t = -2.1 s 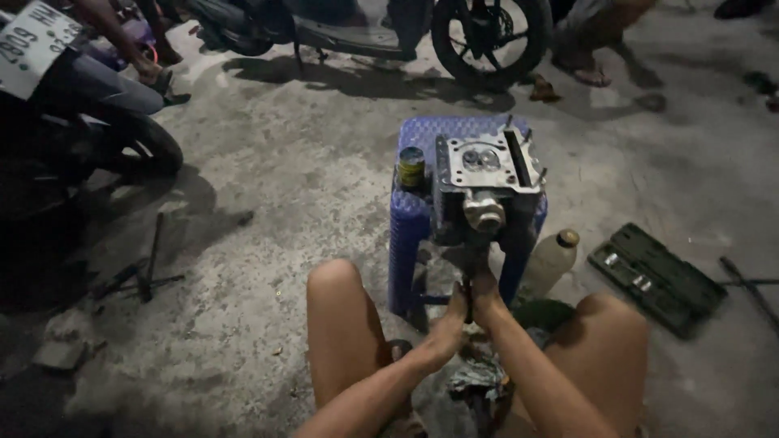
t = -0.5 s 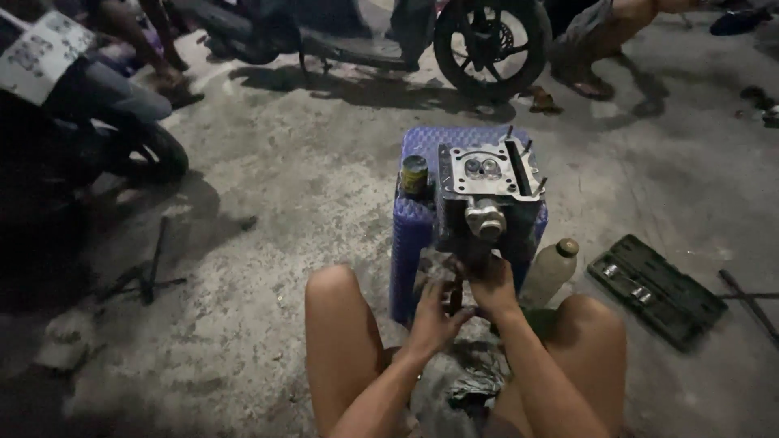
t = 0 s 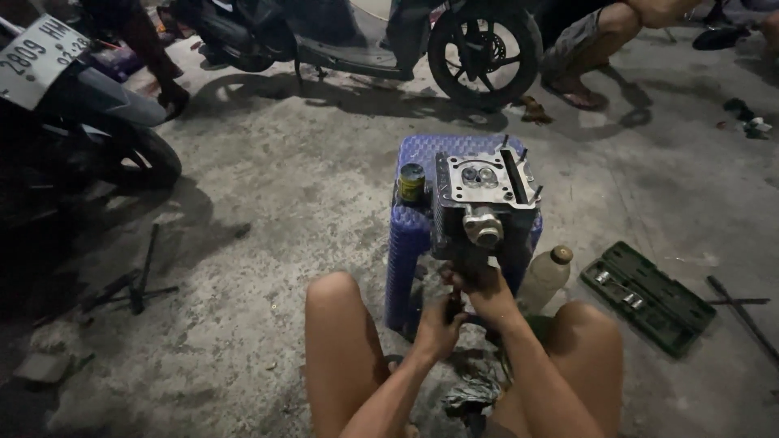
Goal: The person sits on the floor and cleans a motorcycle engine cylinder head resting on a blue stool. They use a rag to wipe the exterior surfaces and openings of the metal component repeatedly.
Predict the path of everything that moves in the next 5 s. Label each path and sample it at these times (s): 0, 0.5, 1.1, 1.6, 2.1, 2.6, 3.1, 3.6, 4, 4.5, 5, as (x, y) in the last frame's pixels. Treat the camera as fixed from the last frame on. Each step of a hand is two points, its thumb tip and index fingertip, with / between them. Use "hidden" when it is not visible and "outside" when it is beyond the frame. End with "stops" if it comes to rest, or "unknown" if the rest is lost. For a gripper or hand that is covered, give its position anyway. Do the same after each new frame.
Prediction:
left hand: (463, 317)/(458, 303) (460, 319)/(458, 300) (463, 326)/(461, 301) (461, 326)/(453, 302) (463, 325)/(450, 301) (457, 318)/(445, 288) (459, 319)/(445, 281) (461, 318)/(449, 285) (461, 319)/(447, 289) (460, 321)/(455, 297) (519, 253)/(486, 185)
right hand: (455, 281)/(454, 277) (465, 295)/(457, 276) (453, 298)/(462, 288) (454, 304)/(464, 286) (457, 305)/(463, 287) (460, 303)/(460, 288) (458, 303)/(457, 290) (451, 298)/(455, 283) (449, 297)/(460, 285) (460, 285)/(461, 276) (478, 272)/(478, 283)

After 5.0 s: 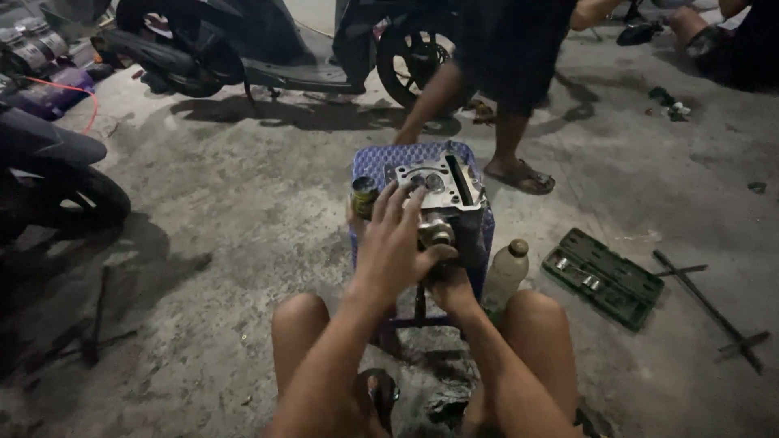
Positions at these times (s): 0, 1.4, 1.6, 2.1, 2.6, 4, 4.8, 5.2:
left hand: (456, 257)/(418, 195) (434, 319)/(420, 316) (425, 317)/(421, 307) (433, 323)/(418, 315) (434, 329)/(420, 314) (426, 329)/(413, 307) stops
right hand: (434, 277)/(436, 288) (429, 281)/(429, 267) (425, 286)/(424, 277) (422, 294)/(426, 287) (410, 298)/(422, 294) (409, 308)/(414, 303) (405, 307)/(413, 299) (397, 306)/(411, 297)

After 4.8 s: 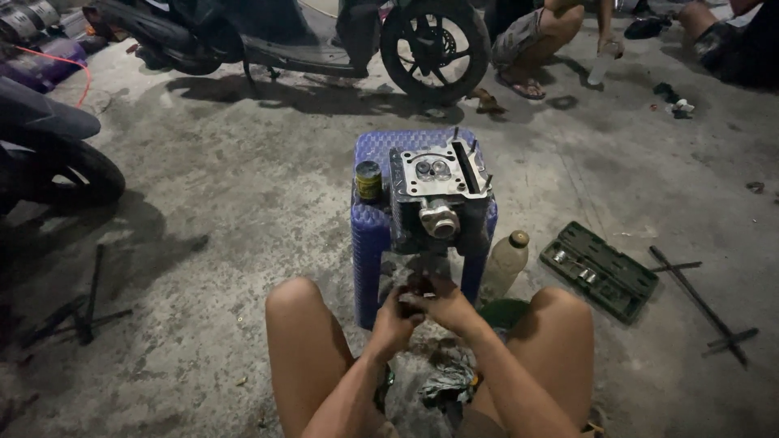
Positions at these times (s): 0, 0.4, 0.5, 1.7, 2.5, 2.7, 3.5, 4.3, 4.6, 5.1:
left hand: (424, 318)/(410, 290) (424, 318)/(414, 292) (428, 319)/(414, 292) (427, 319)/(410, 288) (421, 315)/(409, 283) (422, 316)/(408, 287) (422, 317)/(414, 302) (415, 324)/(414, 310) stops

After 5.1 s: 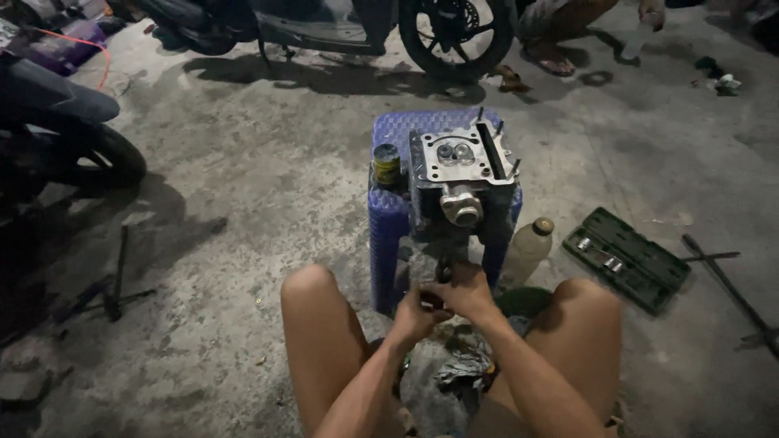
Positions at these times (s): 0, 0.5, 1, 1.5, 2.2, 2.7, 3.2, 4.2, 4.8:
left hand: (450, 309)/(437, 295) (447, 312)/(436, 300) (444, 305)/(430, 292) (442, 305)/(432, 288) (444, 309)/(437, 295) (443, 304)/(435, 293) (441, 295)/(432, 282) (452, 305)/(442, 286) (452, 308)/(442, 296)
right hand: (428, 274)/(443, 286) (427, 283)/(443, 276) (426, 284)/(437, 278) (426, 282)/(435, 279) (425, 282)/(438, 285) (439, 273)/(441, 264) (436, 273)/(439, 270) (439, 266)/(445, 262) (428, 271)/(442, 270)

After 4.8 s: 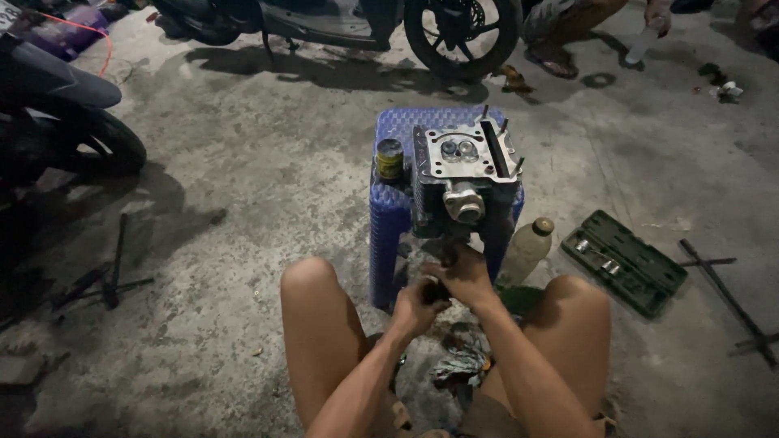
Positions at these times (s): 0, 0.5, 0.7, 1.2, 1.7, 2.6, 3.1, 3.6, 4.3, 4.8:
right hand: (426, 267)/(440, 267) (422, 268)/(440, 266) (439, 268)/(439, 261) (432, 269)/(444, 267) (425, 266)/(440, 266) (420, 270)/(435, 260) (417, 267)/(435, 264) (420, 266)/(433, 259) (422, 266)/(439, 269) (446, 258)/(451, 253)

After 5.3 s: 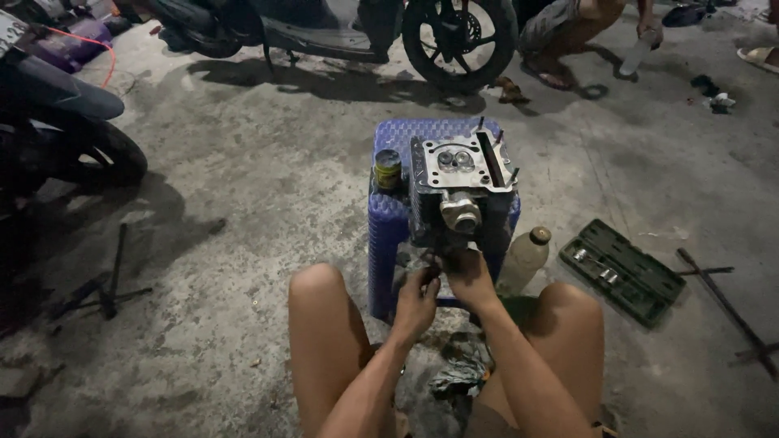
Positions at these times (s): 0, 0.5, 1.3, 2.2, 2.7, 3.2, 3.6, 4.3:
left hand: (437, 279)/(434, 270) (442, 281)/(438, 272) (448, 295)/(440, 284) (448, 294)/(439, 277) (443, 291)/(441, 275) (444, 286)/(437, 270) (449, 295)/(438, 280) (444, 299)/(441, 274)
right hand: (438, 263)/(437, 261) (439, 262)/(447, 273) (441, 262)/(447, 263) (437, 253)/(439, 247) (430, 252)/(437, 245) (435, 246)/(438, 242) (432, 254)/(438, 250) (438, 267)/(435, 253)

